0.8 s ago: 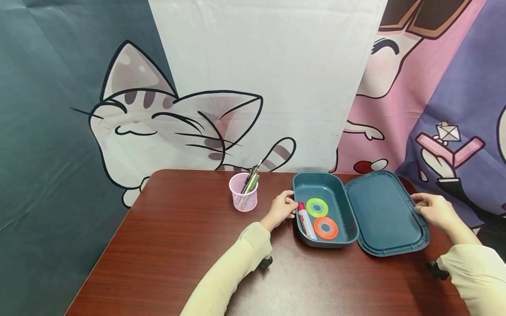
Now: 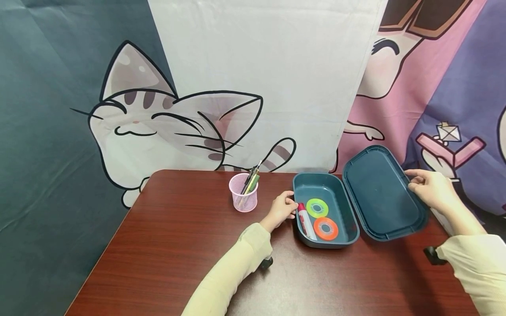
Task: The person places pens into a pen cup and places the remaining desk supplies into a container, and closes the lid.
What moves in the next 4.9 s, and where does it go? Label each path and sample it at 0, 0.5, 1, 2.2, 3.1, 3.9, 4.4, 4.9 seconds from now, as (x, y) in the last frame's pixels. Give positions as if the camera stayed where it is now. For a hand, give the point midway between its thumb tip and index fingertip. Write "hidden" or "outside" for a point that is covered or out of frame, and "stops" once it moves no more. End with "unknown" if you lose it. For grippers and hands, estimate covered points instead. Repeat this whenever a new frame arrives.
teal hinged container lid: (384, 193) (377, 190) (365, 189) (338, 194) (329, 196) (327, 202) (326, 205) (325, 207)
right hand: (411, 179) (401, 174) (379, 172) (322, 178) (302, 191) (294, 199) (293, 200) (314, 197)

